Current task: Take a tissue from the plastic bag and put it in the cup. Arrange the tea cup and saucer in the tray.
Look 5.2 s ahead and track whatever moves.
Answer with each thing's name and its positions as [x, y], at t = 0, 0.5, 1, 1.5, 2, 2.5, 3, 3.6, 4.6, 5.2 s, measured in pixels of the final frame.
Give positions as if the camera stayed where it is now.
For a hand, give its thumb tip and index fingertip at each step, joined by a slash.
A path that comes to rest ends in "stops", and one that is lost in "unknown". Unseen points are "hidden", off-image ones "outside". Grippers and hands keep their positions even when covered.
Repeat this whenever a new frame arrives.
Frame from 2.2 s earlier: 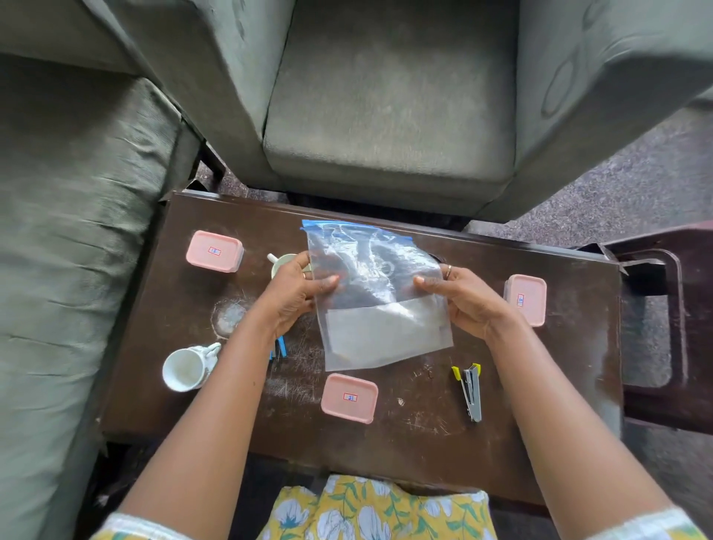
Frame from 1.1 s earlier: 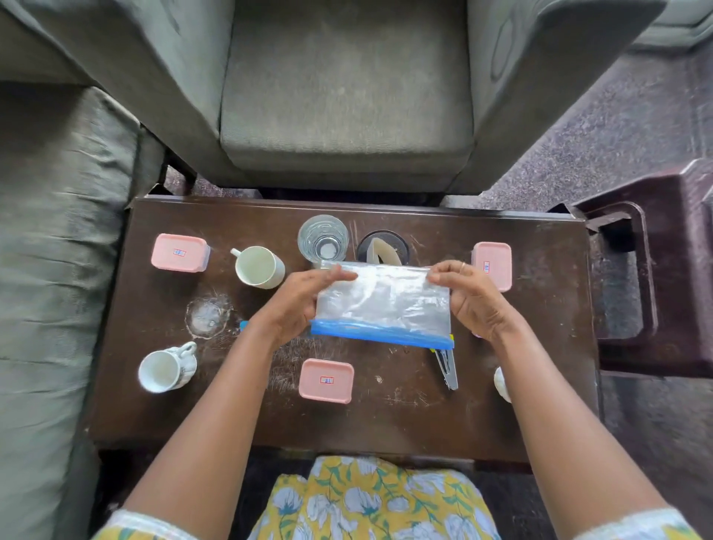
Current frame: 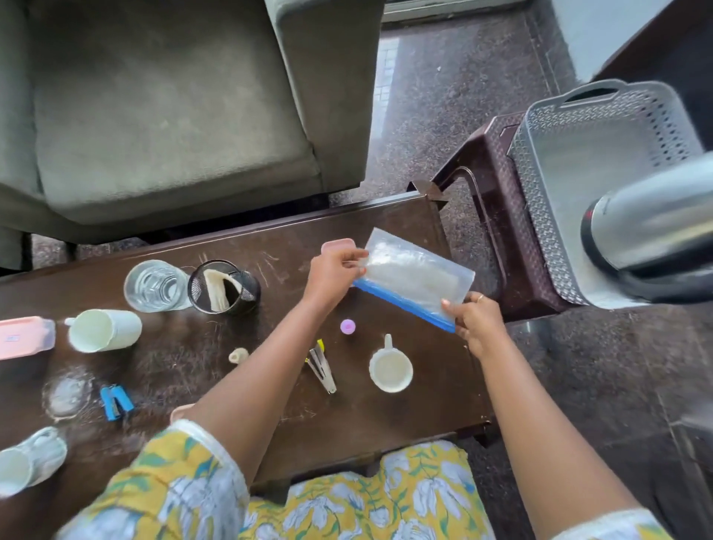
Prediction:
white patterned cup: [27, 463] [27, 463] [27, 463] [27, 463] [27, 463] [27, 463] [27, 463] [30, 458] [308, 144] [572, 107]
plain pale greenish-white mug: [102, 331] [102, 331] [102, 331] [102, 331] [102, 331] [102, 331] [102, 331] [106, 334] [392, 139] [627, 118]
black mesh cup holding tissue: [223, 288] [223, 288] [223, 288] [220, 282] [219, 265] stops
left hand: [362, 267]/[367, 251] [386, 305]/[387, 280] [253, 324]/[256, 299] [188, 304]/[110, 267] [185, 291]/[131, 263] [185, 292]/[130, 265] [112, 337]/[61, 310] [47, 450]/[2, 448] [332, 173]/[296, 106] [581, 132]/[569, 76]
right hand: [439, 306]/[449, 297] [403, 316]/[406, 314] [298, 295]/[314, 272] [213, 316]/[217, 250] [212, 298]/[219, 235] [208, 298]/[214, 234] [83, 330]/[71, 305] [106, 356]/[76, 329] [367, 171]/[372, 102] [604, 131]/[632, 90]

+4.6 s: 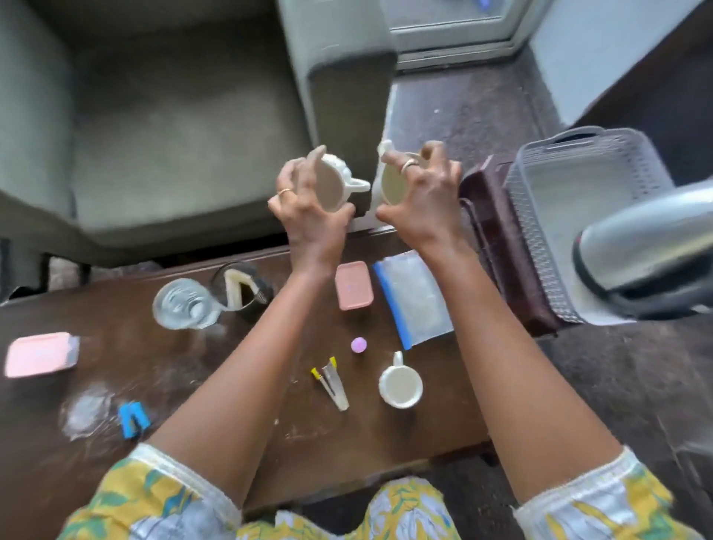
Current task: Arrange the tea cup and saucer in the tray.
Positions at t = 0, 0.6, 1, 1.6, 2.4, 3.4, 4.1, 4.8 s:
white patterned cup: [330, 183] [554, 150] [559, 162] [581, 170] [571, 165] stops
plain pale greenish-white mug: [400, 178] [596, 160] [600, 160] [605, 159] [611, 164] stops
white patterned cup: [400, 385] [400, 385] [400, 385] [400, 385] [400, 385] [402, 357] [619, 176] [599, 194]
small pink-lidded container: [353, 285] [353, 285] [353, 285] [353, 285] [353, 285] [347, 276] [576, 173] [561, 201]
left hand: [349, 206]/[321, 152] [560, 171]/[546, 126] [551, 183]/[561, 139] [571, 173]/[591, 131] [462, 241]/[471, 218] [369, 296]/[348, 262] [568, 201]/[563, 147] [545, 221]/[562, 170]
right hand: [380, 204]/[384, 148] [579, 170]/[600, 137] unknown

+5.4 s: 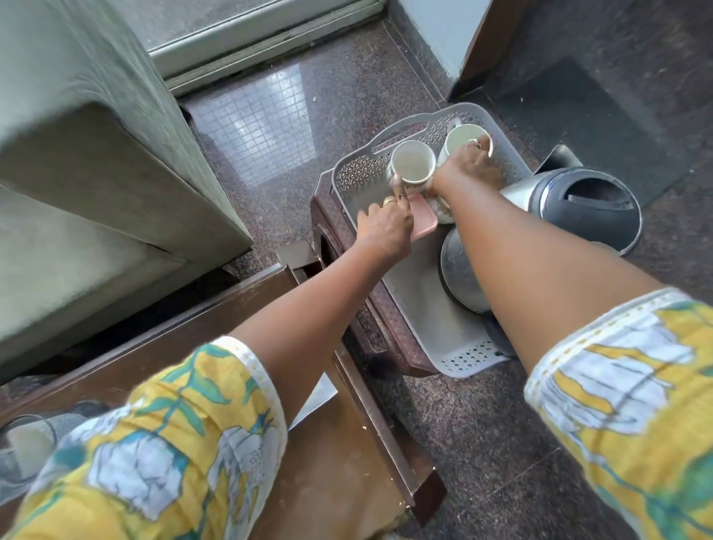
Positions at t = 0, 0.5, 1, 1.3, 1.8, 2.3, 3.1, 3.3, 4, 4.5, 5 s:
small pink-lidded container: [419, 217] [397, 209] [377, 192] [369, 197] stops
small pink-lidded container: hidden hidden hidden outside outside outside outside outside [267, 343] [413, 238] [410, 239]
small pink-lidded container: outside outside outside outside outside outside outside outside [206, 446] [333, 248] [347, 242]
left hand: [403, 245]/[393, 178] [375, 215]/[369, 178] [375, 211]/[370, 183] [337, 270]/[338, 222] [111, 457]/[110, 416] outside outside outside [214, 475]/[168, 439] [339, 283]/[301, 220] [350, 274]/[319, 216]
right hand: [442, 177]/[479, 150] [455, 164]/[465, 147] [386, 226]/[380, 217] [399, 212]/[409, 207] [145, 405]/[147, 396] outside outside outside [247, 365]/[280, 310] [380, 241]/[413, 213] [386, 229]/[425, 214]

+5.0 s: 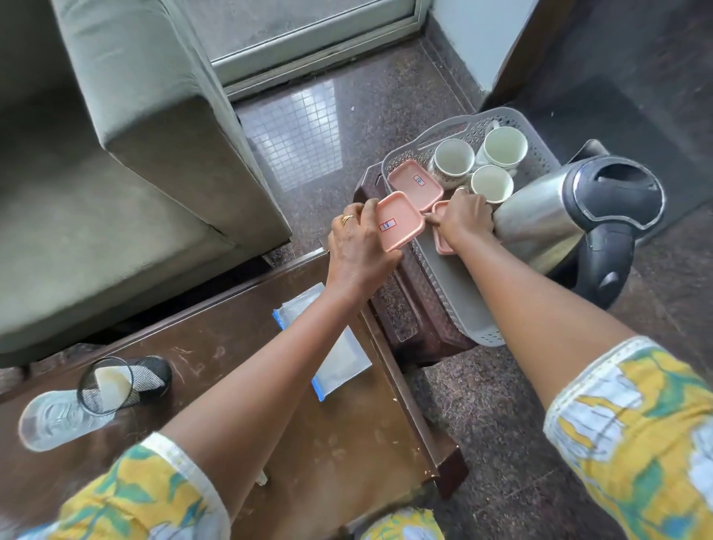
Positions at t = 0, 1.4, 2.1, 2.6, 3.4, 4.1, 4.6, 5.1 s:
small pink-lidded container: [394, 220] [477, 294] [468, 289] stops
small blue stapler: outside outside outside outside [137, 483] [449, 238] [433, 197] [448, 221]
yellow and silver stapler: [244, 459] [244, 459] [244, 459] [244, 459] [215, 435] [476, 251] [433, 236] [443, 246]
left hand: [396, 248]/[372, 197] [451, 288]/[441, 264] [288, 388]/[279, 364] [86, 522]/[63, 518] [148, 491]/[129, 477] [445, 250]/[448, 222] [422, 209]/[428, 183] [431, 221]/[446, 200]
right hand: [426, 216]/[461, 205] [448, 256]/[438, 254] [292, 361]/[283, 360] [214, 479]/[228, 435] [212, 447]/[214, 422] [460, 262]/[494, 232] [424, 236]/[441, 226] [435, 255]/[459, 215]

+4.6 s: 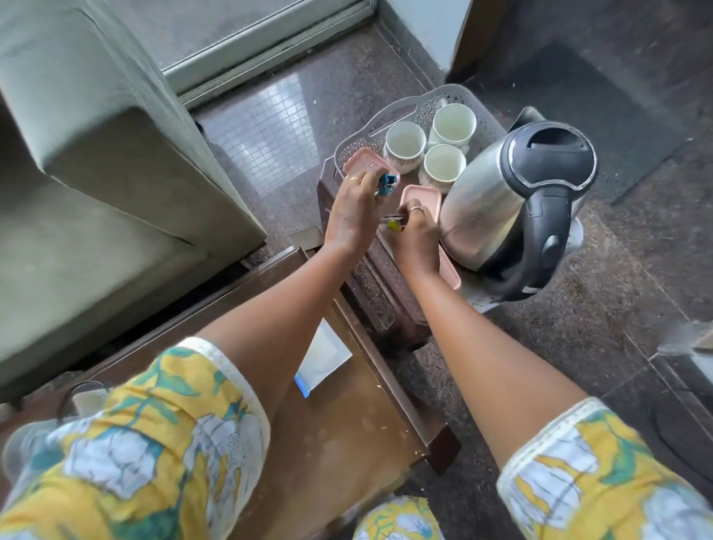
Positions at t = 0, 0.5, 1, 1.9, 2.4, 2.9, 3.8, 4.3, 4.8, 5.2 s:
clear zip bag with blue seal: [320, 354] [320, 354] [320, 354] [320, 354] [320, 354] [320, 354] [320, 354] [299, 329] [287, 264] [403, 130]
small blue stapler: [387, 184] [405, 205] [403, 226] [379, 216] stops
yellow and silver stapler: [394, 222] [406, 231] [405, 248] [396, 243] [396, 243] [396, 243] [396, 243] [396, 243] [396, 243] hidden
small cream bottle: [151, 485] [151, 485] [151, 485] [151, 485] [173, 464] [368, 285] [440, 307] [440, 307] [440, 307] hidden
small purple bottle: [251, 413] [251, 413] [251, 413] [251, 413] [315, 352] [400, 269] [472, 297] stops
left hand: [377, 197]/[380, 170] [389, 207]/[401, 185] [390, 226]/[398, 222] [193, 452]/[190, 424] [171, 468]/[169, 456] [375, 291]/[372, 282] [368, 304]/[376, 285] [293, 349]/[275, 359] [268, 284]/[270, 287] [358, 160]/[345, 119]
right hand: [385, 223]/[401, 211] [398, 241]/[417, 199] [431, 239]/[425, 225] [243, 422]/[246, 397] [250, 413]/[257, 412] [398, 282]/[398, 273] [391, 304]/[397, 303] [326, 350]/[337, 328] [315, 297]/[323, 280] [395, 197]/[433, 170]

